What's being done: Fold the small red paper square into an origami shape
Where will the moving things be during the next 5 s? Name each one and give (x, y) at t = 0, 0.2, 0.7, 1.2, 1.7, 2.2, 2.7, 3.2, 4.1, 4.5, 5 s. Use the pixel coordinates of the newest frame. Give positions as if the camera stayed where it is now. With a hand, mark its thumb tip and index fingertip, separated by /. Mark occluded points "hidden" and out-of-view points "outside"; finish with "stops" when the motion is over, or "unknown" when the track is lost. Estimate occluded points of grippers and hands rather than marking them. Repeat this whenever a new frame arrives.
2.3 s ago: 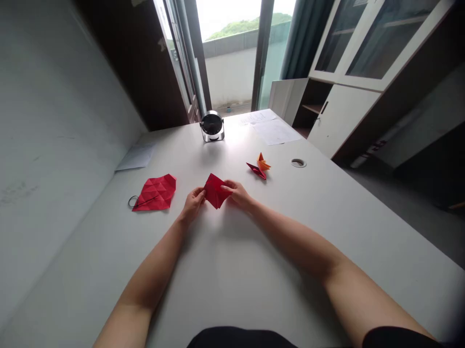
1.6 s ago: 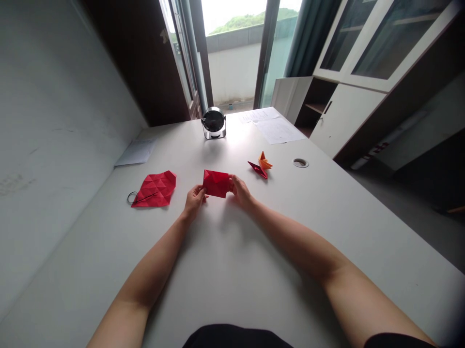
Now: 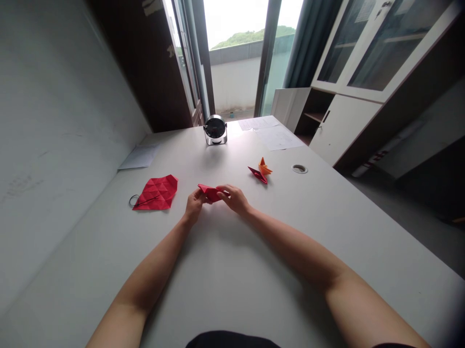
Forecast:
left hand: (209, 193)/(210, 192) (202, 190)/(208, 191) (211, 196)/(211, 193) (211, 196)/(213, 197) (210, 195)/(212, 195) (209, 195)/(211, 195) (219, 200)/(217, 193) (217, 198)/(216, 187) (213, 200)/(214, 192) (210, 196)/(214, 190) (216, 198)/(216, 186)
right hand: (220, 193)/(216, 190) (220, 195)/(217, 195) (220, 195)/(217, 195) (217, 198)/(216, 201) (218, 196)/(216, 199) (221, 199)/(217, 197) (218, 200)/(222, 201) (219, 199)/(222, 201) (220, 199)/(221, 200) (222, 197)/(220, 198) (223, 196)/(218, 189)

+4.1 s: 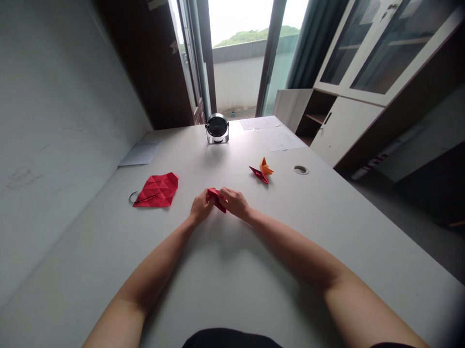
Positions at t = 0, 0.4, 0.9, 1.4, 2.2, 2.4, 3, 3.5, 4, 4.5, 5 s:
small folded red origami paper: (217, 199) (215, 198) (220, 195) (220, 196) (215, 190) (215, 191) (213, 191) (216, 196) (215, 202) (215, 199) (218, 189)
left hand: (214, 198)/(215, 191) (211, 195)/(215, 188) (217, 196)/(217, 185) (214, 198)/(218, 188) (208, 192)/(209, 187) (209, 192)/(210, 188) (206, 190)/(206, 190) (211, 192)/(212, 189) stops
right hand: (221, 197)/(221, 199) (222, 195)/(221, 196) (224, 194)/(219, 188) (224, 195)/(218, 188) (222, 193)/(219, 189) (221, 193)/(220, 191) (222, 191)/(222, 191) (222, 193)/(221, 193) (218, 197)/(216, 192) (221, 192)/(219, 187) (226, 187)/(226, 186)

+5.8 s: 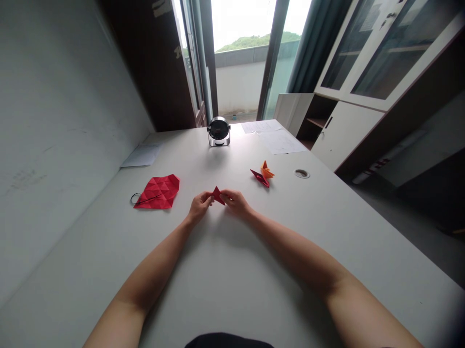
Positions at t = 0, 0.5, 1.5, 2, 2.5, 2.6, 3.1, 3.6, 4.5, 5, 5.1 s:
left hand: (215, 197)/(215, 195) (213, 196)/(216, 197) (214, 197)/(217, 197) (215, 197)/(216, 200) (214, 196)/(214, 198) (214, 197)/(214, 198) (215, 198)/(216, 199) (206, 192)/(206, 193) (200, 189)/(200, 191) (214, 197)/(214, 197) (214, 198)/(214, 199)

